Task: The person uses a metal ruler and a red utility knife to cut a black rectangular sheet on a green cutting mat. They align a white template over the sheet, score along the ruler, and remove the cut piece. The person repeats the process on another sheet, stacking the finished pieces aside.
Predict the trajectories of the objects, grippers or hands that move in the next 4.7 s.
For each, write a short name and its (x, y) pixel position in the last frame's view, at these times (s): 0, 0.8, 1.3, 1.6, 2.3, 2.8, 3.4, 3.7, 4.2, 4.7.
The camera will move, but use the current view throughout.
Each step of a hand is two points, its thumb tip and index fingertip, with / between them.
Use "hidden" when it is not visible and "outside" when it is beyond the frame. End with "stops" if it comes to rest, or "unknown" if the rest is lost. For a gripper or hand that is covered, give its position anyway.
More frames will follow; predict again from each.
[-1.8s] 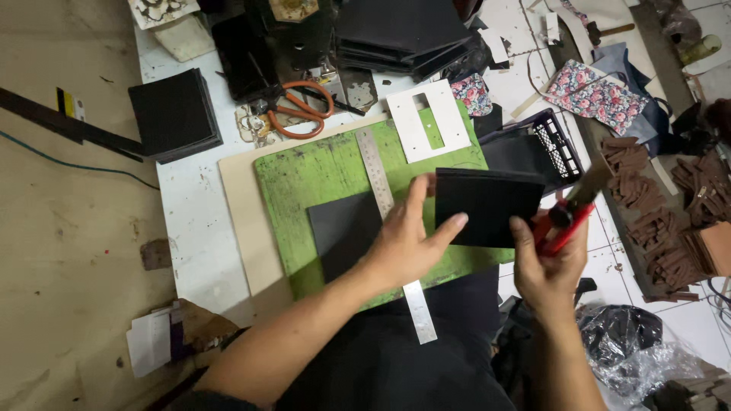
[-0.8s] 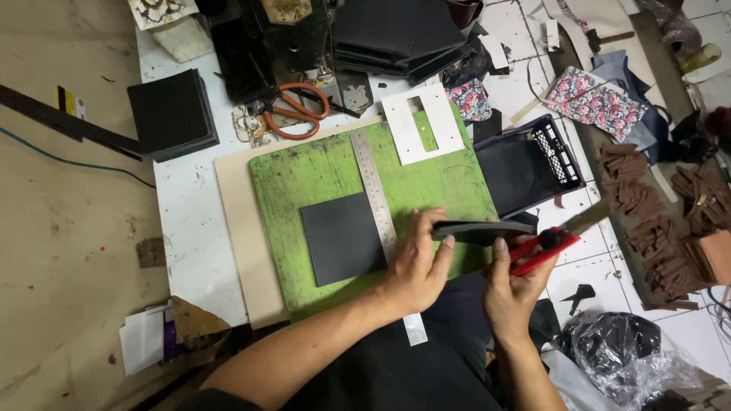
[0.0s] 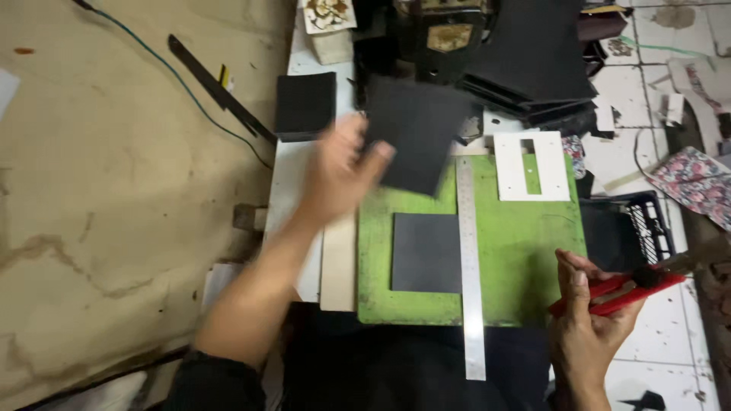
red utility knife: (645, 283) (620, 270) (620, 276) (617, 275) (623, 271) (621, 273) (506, 334) (468, 325) (452, 329) (594, 194)
metal ruler: (469, 266) (469, 266) (469, 266) (469, 266) (469, 266) (469, 266) (468, 256) (434, 250) (416, 250) (416, 250)
bunch of black sheets: (416, 135) (303, 97) (307, 103) stops
left hand: (386, 149)/(366, 119) (293, 102)/(290, 93) (285, 102)/(260, 92) (292, 119)/(287, 108) (414, 270)/(421, 237) (408, 278)/(417, 240) (405, 280)/(414, 238) stops
right hand: (581, 270)/(604, 271) (560, 265)/(584, 264) (556, 269)/(581, 266) (558, 269)/(583, 261) (563, 266)/(585, 258) (563, 272)/(582, 263) (472, 352)/(488, 329) (440, 339)/(449, 314) (438, 335)/(438, 315) (543, 215)/(573, 213)

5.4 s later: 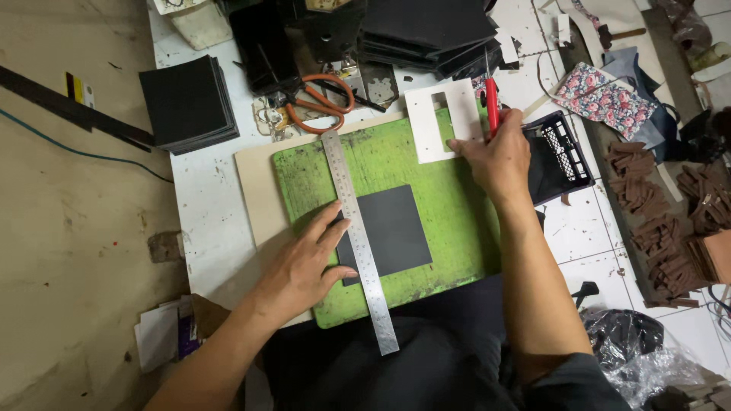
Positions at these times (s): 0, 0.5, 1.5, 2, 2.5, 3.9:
red utility knife: (491, 97) (520, 204) (483, 279) (479, 280) (478, 284) (474, 289)
metal ruler: (359, 241) (359, 241) (351, 231) (349, 232) (348, 234) (343, 233)
white slotted template: (444, 121) (450, 224) (417, 295) (414, 297) (413, 300) (408, 304)
left hand: (356, 275)/(348, 225) (351, 284)/(352, 231) (338, 274)/(361, 232) (345, 281)/(361, 233) (349, 286)/(361, 235) (354, 291)/(358, 227)
right hand: (452, 148)/(495, 122) (475, 239)/(488, 240) (444, 309)/(452, 277) (442, 311)/(450, 279) (440, 314)/(448, 283) (436, 318)/(443, 284)

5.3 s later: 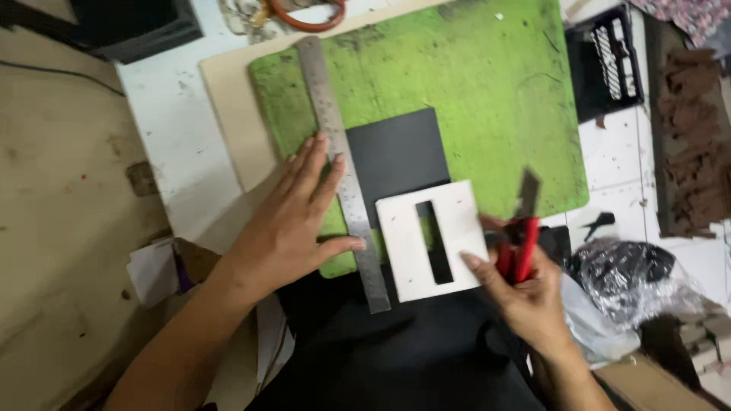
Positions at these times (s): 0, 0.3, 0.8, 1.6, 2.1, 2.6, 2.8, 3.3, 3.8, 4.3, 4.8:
red utility knife: (527, 226) (497, 143) (477, 144) (475, 140) (482, 145) (505, 246) (501, 244) (496, 243) stops
white slotted template: (433, 241) (409, 170) (402, 173) (403, 172) (406, 178) (423, 261) stops
right hand: (469, 259)/(482, 219) (443, 186)/(460, 190) (435, 186)/(445, 150) (436, 185)/(444, 150) (440, 191)/(466, 203) (454, 278)/(467, 240) stops

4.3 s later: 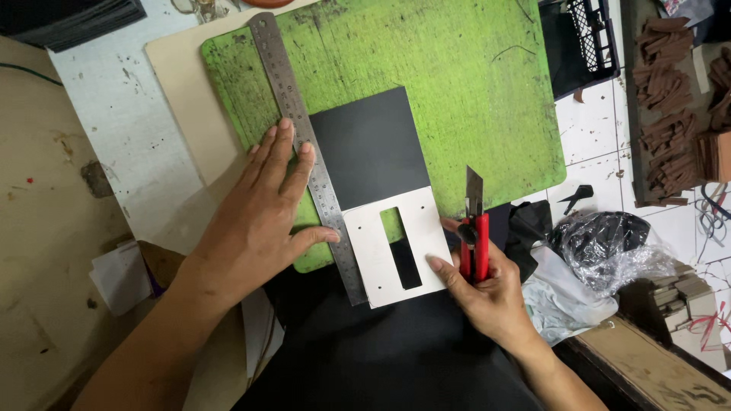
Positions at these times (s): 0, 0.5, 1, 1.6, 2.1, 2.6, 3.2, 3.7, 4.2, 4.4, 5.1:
red utility knife: (476, 224) (477, 223) (479, 224) (480, 222) (477, 222) (474, 222) (474, 221) (475, 126) (449, 117) stops
white slotted template: (399, 248) (399, 248) (401, 247) (400, 247) (399, 248) (400, 247) (400, 247) (384, 164) (371, 157) stops
right hand: (433, 262)/(442, 225) (433, 262)/(442, 223) (435, 261)/(441, 223) (435, 261)/(445, 223) (433, 261)/(441, 223) (433, 261)/(441, 225) (434, 261)/(441, 224) (420, 178)/(432, 134) (408, 168)/(423, 166) (408, 169)/(417, 129) (409, 166)/(418, 128)

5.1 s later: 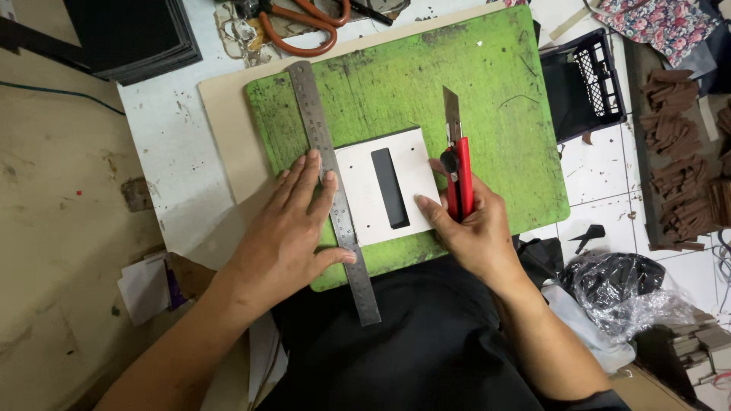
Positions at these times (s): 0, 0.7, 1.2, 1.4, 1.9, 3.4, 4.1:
red utility knife: (458, 154) (456, 153) (528, 120) (551, 97) (393, 208) (381, 283) (348, 186)
white slotted template: (388, 187) (389, 187) (435, 148) (466, 109) stops
left hand: (352, 261)/(331, 175) (353, 261)/(332, 175) (352, 262)/(330, 175) (355, 253)/(333, 176) (345, 246)/(328, 177) (353, 246)/(333, 171) (334, 216)/(334, 169)
right hand: (421, 198)/(430, 164) (421, 199)/(429, 162) (472, 162)/(495, 173) (533, 130)/(540, 107) (400, 259)/(403, 202) (402, 363)/(389, 296) (353, 246)/(361, 183)

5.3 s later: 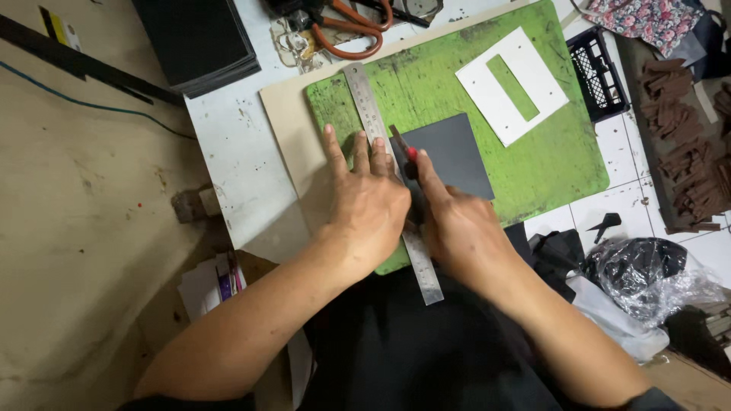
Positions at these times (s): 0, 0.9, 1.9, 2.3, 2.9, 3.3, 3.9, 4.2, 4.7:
red utility knife: (410, 159) (457, 209) (430, 251) (595, 181) (672, 139) (561, 124) (546, 125) (578, 138) (575, 153)
metal ruler: (394, 184) (394, 184) (395, 184) (559, 125) (573, 119) stops
bunch of dark grey-black sheets: (444, 166) (444, 166) (444, 166) (444, 166) (444, 166) (444, 166) (456, 172) (473, 176) (476, 175)
left hand: (398, 206)/(386, 165) (410, 229)/(384, 160) (400, 193)/(374, 144) (394, 165)/(373, 146) (400, 313)/(402, 297) (444, 290)/(449, 275) (428, 179)/(421, 170) (448, 192)/(440, 166) (454, 192)/(451, 172)
right hand: (432, 218)/(420, 159) (483, 275)/(474, 207) (416, 273)/(432, 230) (553, 215)/(601, 174) (617, 167)/(642, 166) (515, 171)/(528, 160) (504, 171)/(518, 160) (528, 179)/(542, 170) (516, 189)/(547, 153)

